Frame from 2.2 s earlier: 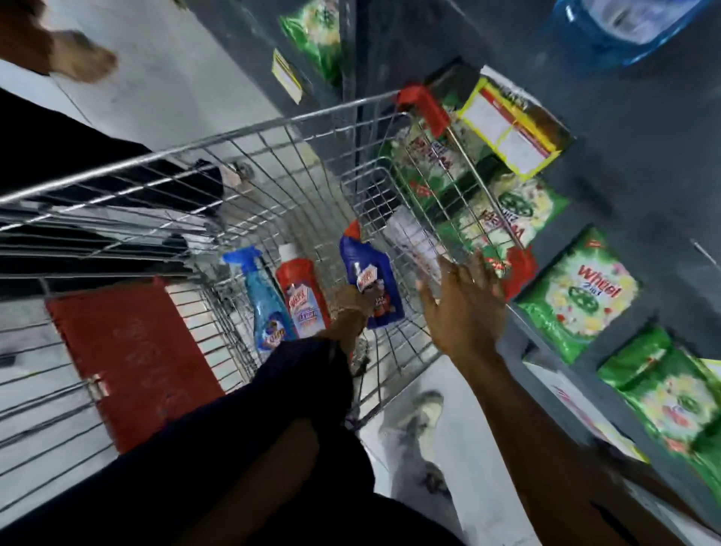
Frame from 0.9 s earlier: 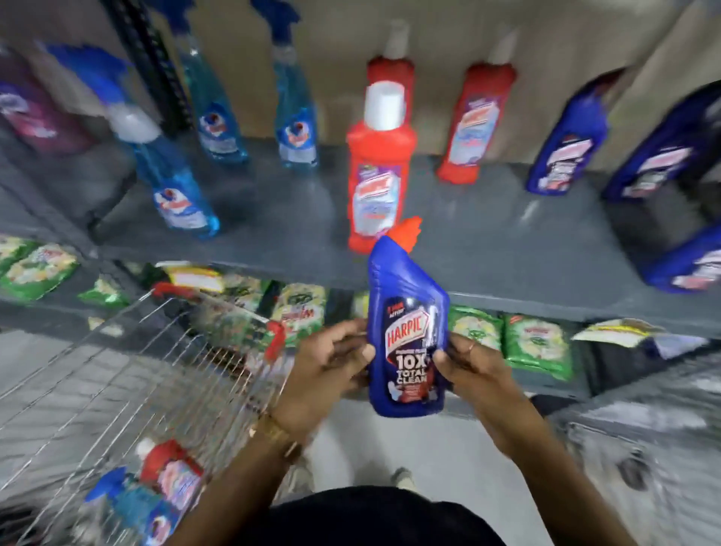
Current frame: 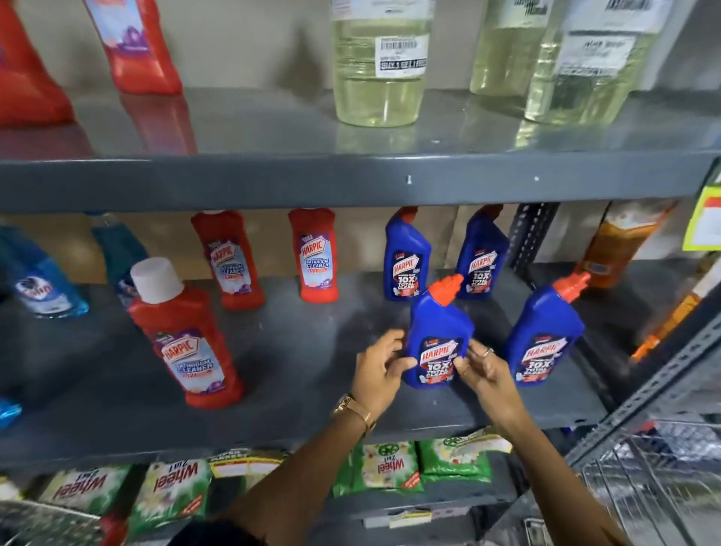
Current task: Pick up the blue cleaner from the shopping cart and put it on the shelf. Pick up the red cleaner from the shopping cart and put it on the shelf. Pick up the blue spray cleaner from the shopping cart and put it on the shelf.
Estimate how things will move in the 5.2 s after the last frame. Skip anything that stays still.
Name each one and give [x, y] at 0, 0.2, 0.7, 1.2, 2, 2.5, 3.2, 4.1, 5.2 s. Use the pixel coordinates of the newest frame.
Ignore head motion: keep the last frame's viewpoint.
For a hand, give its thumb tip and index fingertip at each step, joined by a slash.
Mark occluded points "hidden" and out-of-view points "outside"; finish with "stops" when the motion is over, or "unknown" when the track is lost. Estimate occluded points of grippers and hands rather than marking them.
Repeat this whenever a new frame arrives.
blue Harpic toilet cleaner bottle: [437, 335] [439, 335] [363, 381] stops
red Harpic bathroom cleaner bottle: outside outside outside outside outside outside [298, 357] [334, 326] [334, 326]
left hand: [413, 359]/[412, 340] [416, 373]/[401, 336] outside outside outside outside [270, 402]/[273, 374] [221, 433]/[210, 409] outside
right hand: [453, 363]/[448, 337] [461, 367]/[457, 347] outside outside outside outside [305, 414]/[322, 373] [276, 444]/[279, 429] outside

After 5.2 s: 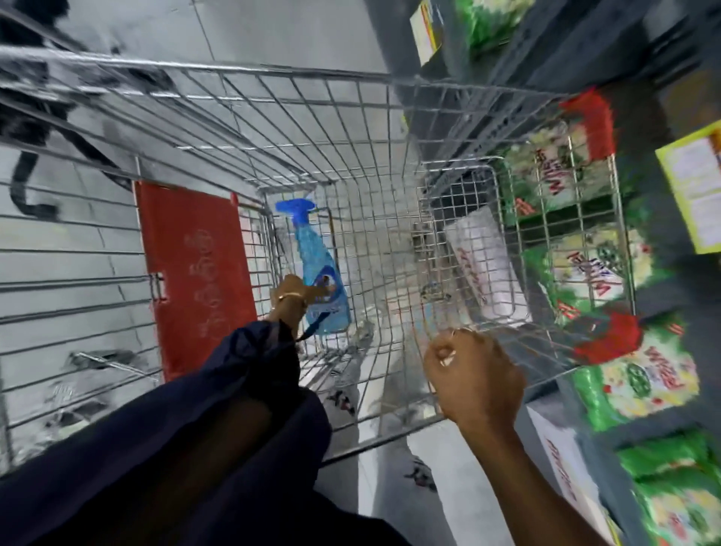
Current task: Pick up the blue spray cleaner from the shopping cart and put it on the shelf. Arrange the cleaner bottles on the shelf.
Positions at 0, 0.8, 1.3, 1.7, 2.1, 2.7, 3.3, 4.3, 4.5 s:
blue Colin spray bottle: [319, 274] [698, 345] outside outside outside outside outside outside outside
left hand: [339, 288]/[308, 292] [592, 397]/[628, 353] outside outside outside outside outside outside outside
right hand: [434, 341]/[435, 343] outside/[684, 415] outside outside outside outside outside outside outside

